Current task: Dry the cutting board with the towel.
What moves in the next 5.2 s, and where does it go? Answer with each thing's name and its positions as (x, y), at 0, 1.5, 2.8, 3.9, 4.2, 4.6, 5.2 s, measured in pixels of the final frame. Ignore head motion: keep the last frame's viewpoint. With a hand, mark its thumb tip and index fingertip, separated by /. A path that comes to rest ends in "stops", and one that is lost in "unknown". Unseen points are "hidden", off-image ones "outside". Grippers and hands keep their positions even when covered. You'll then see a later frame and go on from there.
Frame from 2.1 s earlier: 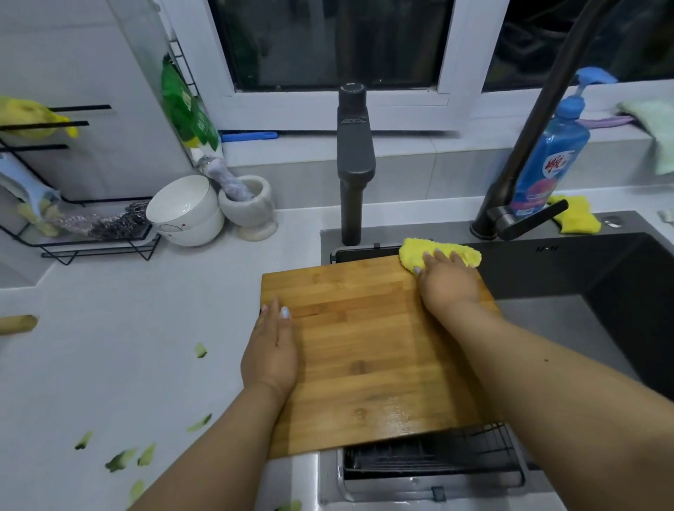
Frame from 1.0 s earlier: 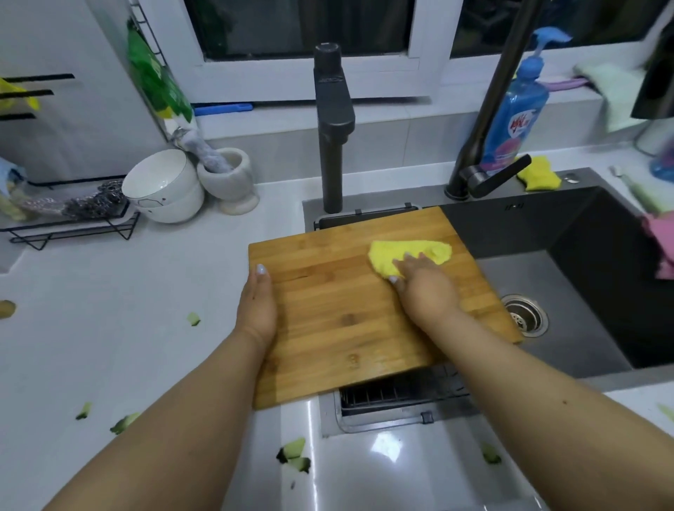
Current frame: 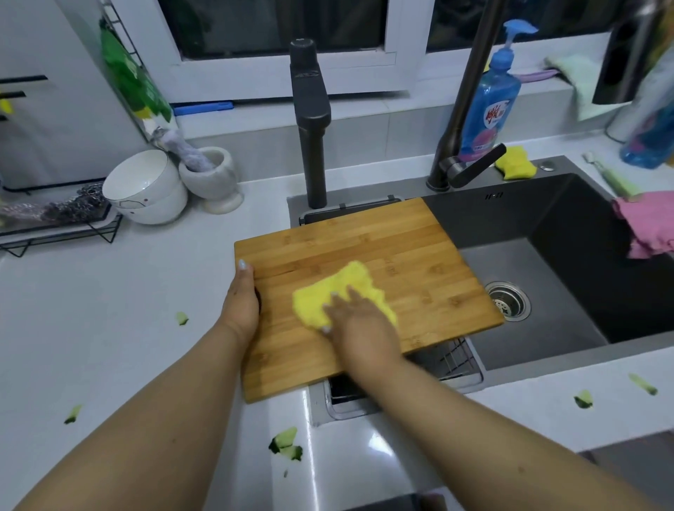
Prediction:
wooden cutting board: (356, 293) (369, 294) (354, 213) (377, 279) (372, 279) (368, 279) (380, 272)
yellow towel: (339, 295) (435, 228) (508, 183) (480, 257) (474, 262) (395, 228) (271, 249)
left hand: (243, 260)/(258, 260) (258, 257)/(239, 282) (88, 204)/(164, 172) (260, 268)/(271, 271) (271, 285)/(257, 276) (286, 291)/(269, 274) (279, 290)/(265, 270)
right hand: (327, 321)/(325, 299) (437, 213)/(436, 213) (580, 96)/(507, 132) (469, 229)/(468, 238) (459, 247)/(468, 239) (386, 234)/(394, 213) (263, 270)/(250, 251)

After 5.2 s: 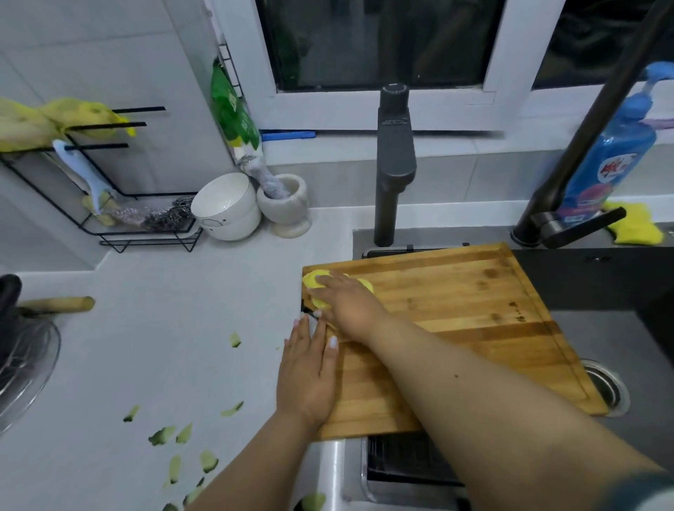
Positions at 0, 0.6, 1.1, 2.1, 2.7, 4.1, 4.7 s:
wooden cutting board: (442, 337) (416, 339) (424, 339) (416, 339) (421, 344) (428, 339) (439, 347)
yellow towel: (329, 287) (482, 270) (421, 321) (450, 365) (507, 270) (383, 405) (445, 359)
left hand: (330, 337)/(319, 309) (328, 332)/(323, 312) (324, 332)/(321, 315) (336, 338)/(326, 314) (357, 351)/(335, 314) (333, 333)/(306, 309) (418, 314)/(414, 317)
right hand: (318, 308)/(309, 284) (476, 279)/(481, 266) (424, 340)/(420, 311) (457, 397)/(449, 372) (503, 279)/(506, 270) (390, 392)/(376, 381) (450, 326)/(424, 329)

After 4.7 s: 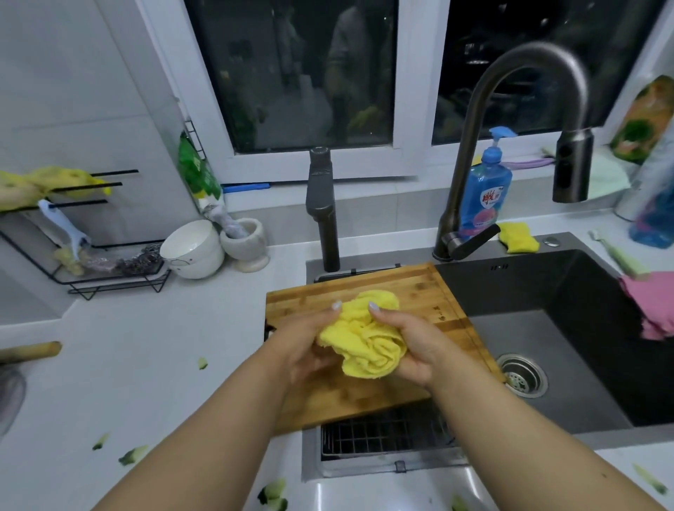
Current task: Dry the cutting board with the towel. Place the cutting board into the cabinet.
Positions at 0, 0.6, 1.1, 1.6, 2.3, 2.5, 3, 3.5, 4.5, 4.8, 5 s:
yellow towel: (363, 335) (368, 307) (360, 270) (325, 175) (323, 185) stops
left hand: (345, 308)/(347, 315) (337, 260)/(339, 284) (341, 228)/(348, 228) (283, 147)/(284, 155) (261, 246)/(281, 258) (251, 255)/(276, 264) (200, 313)/(247, 316) (90, 441)/(164, 410) unknown
right hand: (364, 310)/(351, 319) (352, 295)/(343, 282) (374, 255)/(347, 267) (344, 155)/(350, 147) (366, 239)/(349, 261) (354, 245)/(332, 267) (323, 282)/(291, 302) (276, 340)/(242, 373) outside outside outside

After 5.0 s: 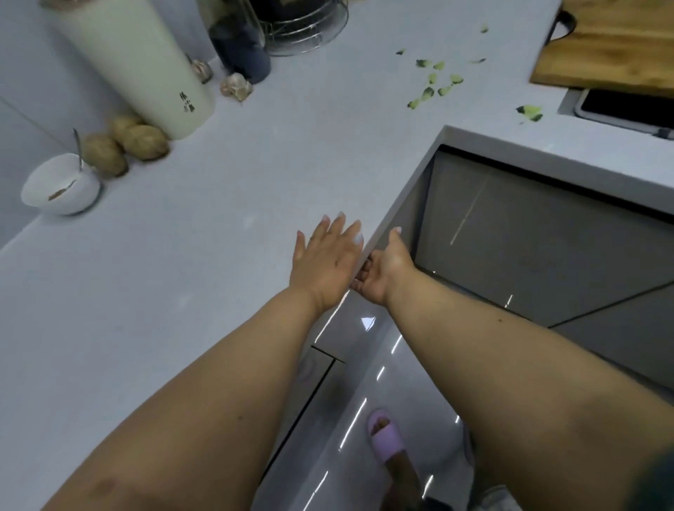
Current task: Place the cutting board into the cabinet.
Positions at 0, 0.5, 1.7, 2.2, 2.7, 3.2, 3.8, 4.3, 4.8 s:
wooden cutting board: (619, 42) (619, 42) (619, 42) (619, 42) (619, 42) outside (603, 108) (571, 178) (603, 293)
gray cabinet door: (374, 300) (368, 313) (474, 272) (518, 293) stops
left hand: (353, 236)/(356, 218) (357, 251)/(354, 217) (393, 231)/(383, 190) (486, 157)/(478, 122) (498, 142)/(508, 115) (525, 85)/(515, 68) (486, 93)/(459, 112) (425, 221)/(436, 246) (444, 356)/(474, 377)
right hand: (396, 225)/(346, 248) (407, 241)/(359, 262) (547, 243)/(562, 246) (664, 77)/(639, 96) (667, 62)/(643, 85) outside outside outside outside

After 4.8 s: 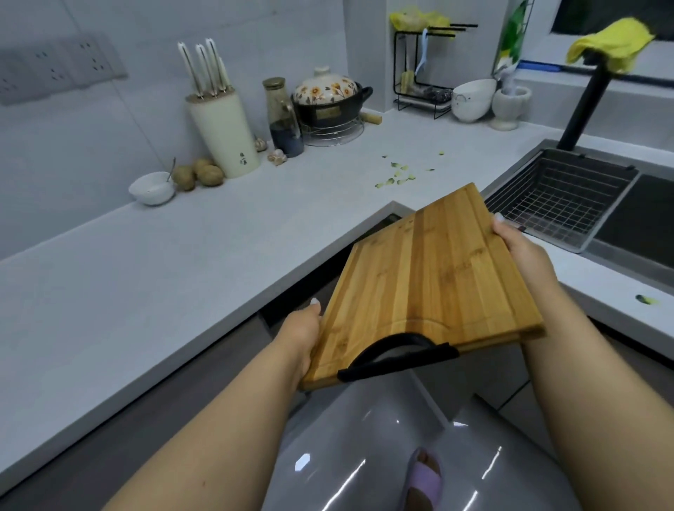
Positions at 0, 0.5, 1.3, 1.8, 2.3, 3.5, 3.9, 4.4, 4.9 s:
wooden cutting board: (419, 290) (368, 328) (344, 306) (335, 297) (330, 300) (322, 295) (319, 295) stops
gray cabinet door: (463, 385) (463, 385) (463, 385) (463, 385) (463, 385) (463, 385) (463, 385) (463, 385) (445, 323)
left hand: (315, 300)/(335, 324) (289, 368)/(307, 366) unknown
right hand: (497, 213)/(485, 228) (458, 273)/(414, 299) unknown

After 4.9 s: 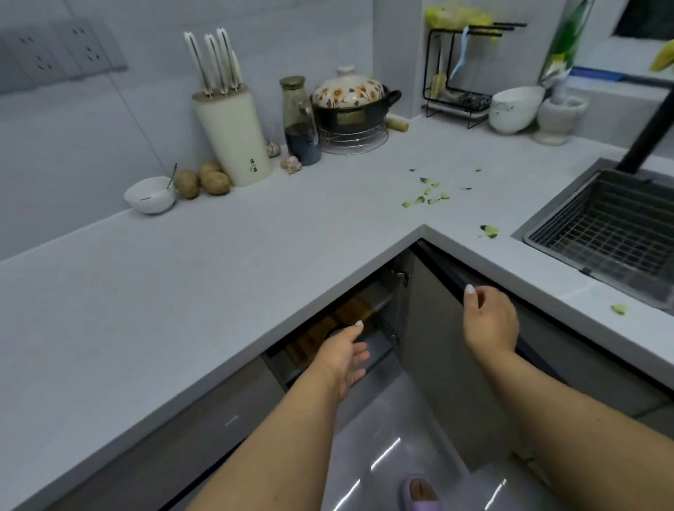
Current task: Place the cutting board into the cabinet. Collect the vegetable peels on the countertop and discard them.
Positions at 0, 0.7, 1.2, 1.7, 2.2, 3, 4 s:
gray cabinet door: (474, 363) (431, 374) (362, 358) (378, 339) stops
large green vegetable peel: (489, 231) (489, 231) (489, 231) (489, 231) (488, 228) (445, 201) (403, 186)
left hand: (362, 324)/(364, 333) (381, 328)/(382, 338) (353, 296)/(360, 314) (407, 220)/(413, 236) (452, 202)/(458, 221) (435, 182)/(453, 195) (399, 172)/(414, 180)
right hand: (470, 286)/(468, 301) (436, 313)/(433, 339) (395, 279)/(365, 314) (442, 217)/(439, 228) (489, 230)/(498, 230) (445, 180)/(449, 190) (438, 199)/(444, 199)

